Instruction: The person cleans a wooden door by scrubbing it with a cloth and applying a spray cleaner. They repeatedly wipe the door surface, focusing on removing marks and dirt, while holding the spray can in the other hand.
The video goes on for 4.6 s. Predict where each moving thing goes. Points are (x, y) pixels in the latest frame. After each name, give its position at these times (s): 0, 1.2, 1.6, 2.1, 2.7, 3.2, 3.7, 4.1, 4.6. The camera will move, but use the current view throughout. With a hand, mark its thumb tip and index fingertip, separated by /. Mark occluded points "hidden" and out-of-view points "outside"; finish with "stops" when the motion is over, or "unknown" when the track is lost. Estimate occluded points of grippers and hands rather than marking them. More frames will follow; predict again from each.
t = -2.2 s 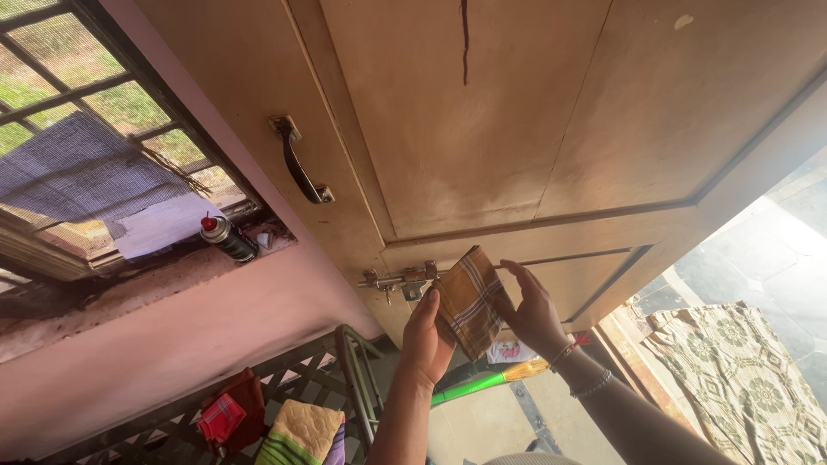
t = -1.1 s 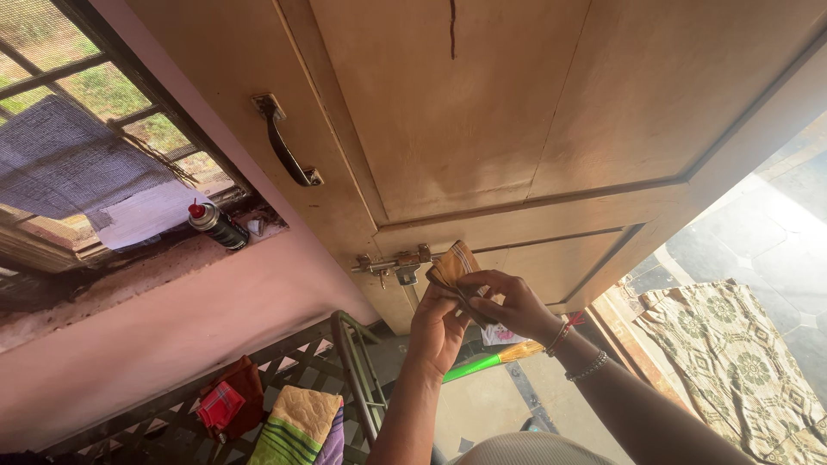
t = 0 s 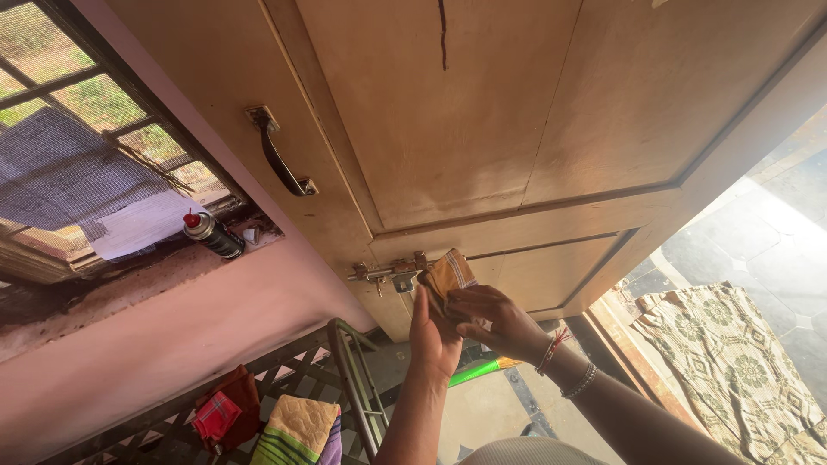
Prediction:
folded brown checked cloth: (450, 284) (315, 283) (234, 100) (237, 90) outside (209, 72) outside outside outside
left hand: (417, 293)/(437, 277) (271, 291)/(294, 257) (212, 97)/(202, 81) (183, 57)/(212, 60) outside (141, 13)/(195, 41) outside outside outside
right hand: (460, 331)/(452, 307) (396, 233)/(392, 210) (276, 148)/(283, 177) (283, 138)/(295, 179) (282, 161)/(285, 173) (275, 179)/(283, 164) unknown

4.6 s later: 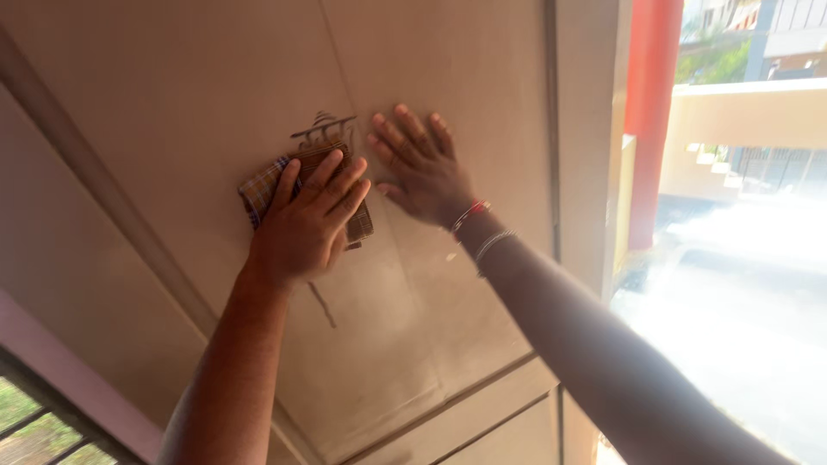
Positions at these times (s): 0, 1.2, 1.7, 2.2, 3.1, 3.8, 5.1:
folded brown checked cloth: (305, 196) (281, 219) (263, 160) (288, 190) (229, 186) (317, 156) (254, 119)
left hand: (342, 224)/(360, 183) (237, 179)/(233, 180) (301, 166)/(291, 120) (322, 224)/(275, 162) (277, 192)/(239, 140) (375, 184)/(352, 112) (313, 171)/(298, 106)
right hand: (377, 187)/(370, 134) (403, 166)/(403, 120) (407, 166)/(406, 122) unknown

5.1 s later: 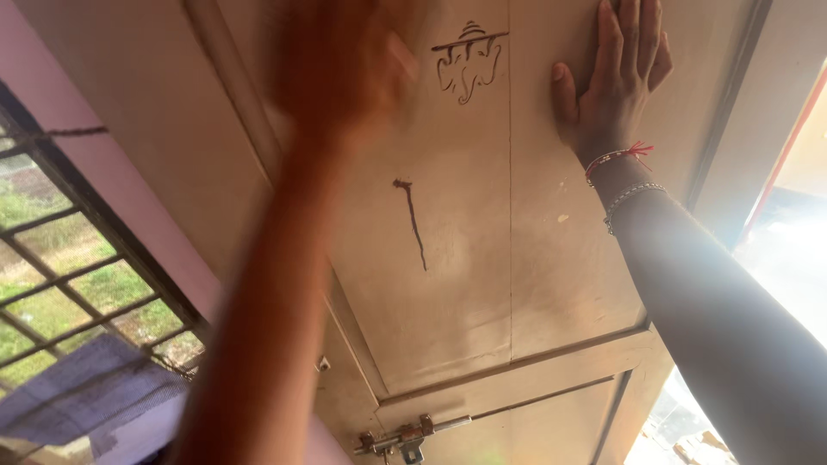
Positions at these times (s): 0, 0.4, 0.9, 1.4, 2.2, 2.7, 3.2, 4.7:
folded brown checked cloth: (346, 58) (441, 212) outside (357, 26) (271, 86) (447, 241) (419, 75) (589, 21)
left hand: (400, 124)/(397, 47) (468, 236)/(489, 194) (367, 50)/outside (394, 52)/outside (361, 107)/(327, 29) (481, 273)/(504, 228) (489, 93)/(475, 4) (169, 139)/(124, 144)
right hand: (560, 62)/(607, 5) (554, 58)/outside (555, 65)/(600, 3) (555, 62)/(598, 4) (557, 66)/(600, 5) (555, 64)/(599, 3) (563, 70)/(605, 6) (491, 51)/outside

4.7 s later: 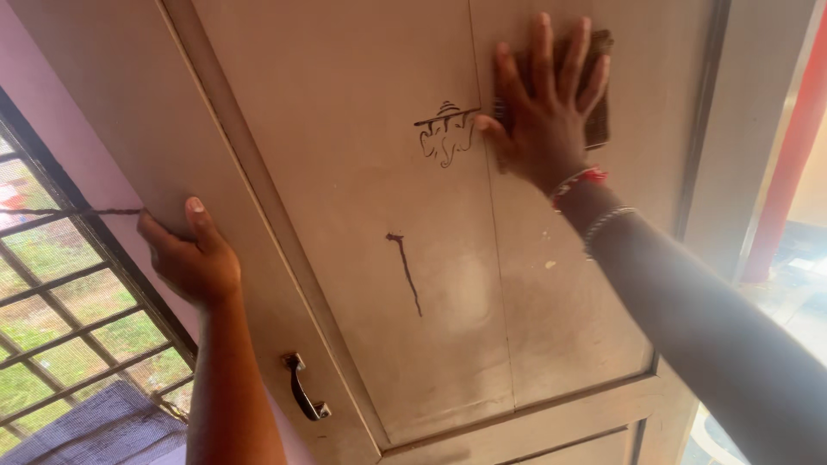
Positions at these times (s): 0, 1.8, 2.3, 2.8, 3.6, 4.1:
folded brown checked cloth: (553, 97) (609, 154) (572, 152) (418, 121) (666, 138) (453, 147)
right hand: (470, 123)/(497, 56) (538, 194)/(564, 128) (502, 195)/(526, 125) (342, 150)/(366, 89) (633, 121)/(686, 82) (376, 177)/(403, 102)

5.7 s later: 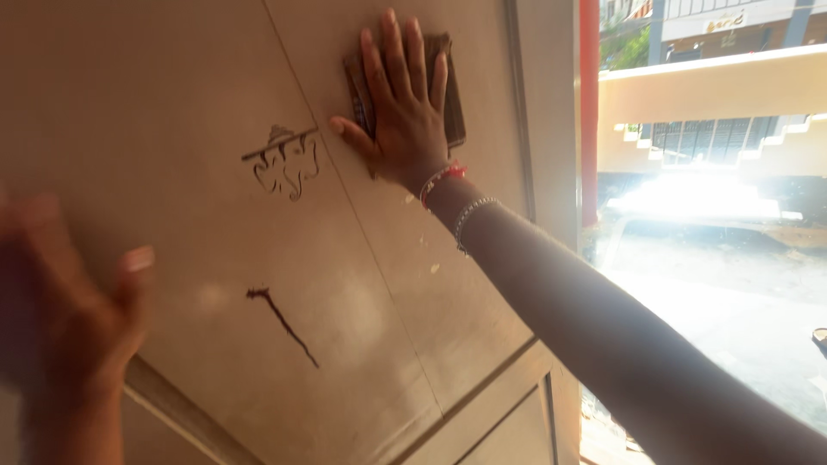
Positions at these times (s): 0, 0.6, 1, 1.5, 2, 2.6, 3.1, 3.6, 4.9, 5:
folded brown checked cloth: (406, 98) (488, 58) outside outside outside (431, 44) (468, 65) (492, 103) outside (483, 19)
right hand: (339, 119)/(371, 39) (426, 58)/outside (293, 20)/outside outside outside (392, 51)/outside (421, 96)/(434, 22) (452, 133)/(465, 70) (440, 6)/outside (441, 32)/outside

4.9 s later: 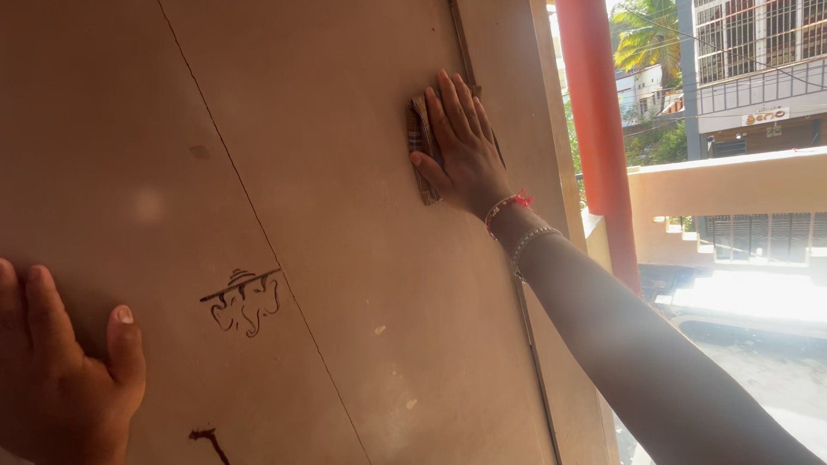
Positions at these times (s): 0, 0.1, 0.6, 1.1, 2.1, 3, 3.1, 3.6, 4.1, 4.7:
folded brown checked cloth: (452, 142) (455, 163) (369, 187) (431, 243) (351, 358) (427, 295) (371, 308) (450, 302) (385, 355) (397, 302)
left hand: (117, 308)/(36, 285) (114, 309)/(30, 282) (130, 308)/(36, 271) (140, 410)/(81, 362) (149, 426)/(95, 383) (156, 431)/(103, 388) (155, 434)/(102, 391) (153, 434)/(102, 393) (164, 432)/(99, 393) (165, 431)/(95, 391)
right hand: (413, 154)/(433, 89) (416, 174)/(435, 111) (313, 220)/(339, 152) (378, 277)/(395, 209) (323, 391)/(308, 348) (390, 304)/(410, 253) (334, 325)/(347, 272) (412, 305)/(431, 254) (353, 391)/(344, 337) (355, 342)/(360, 281)

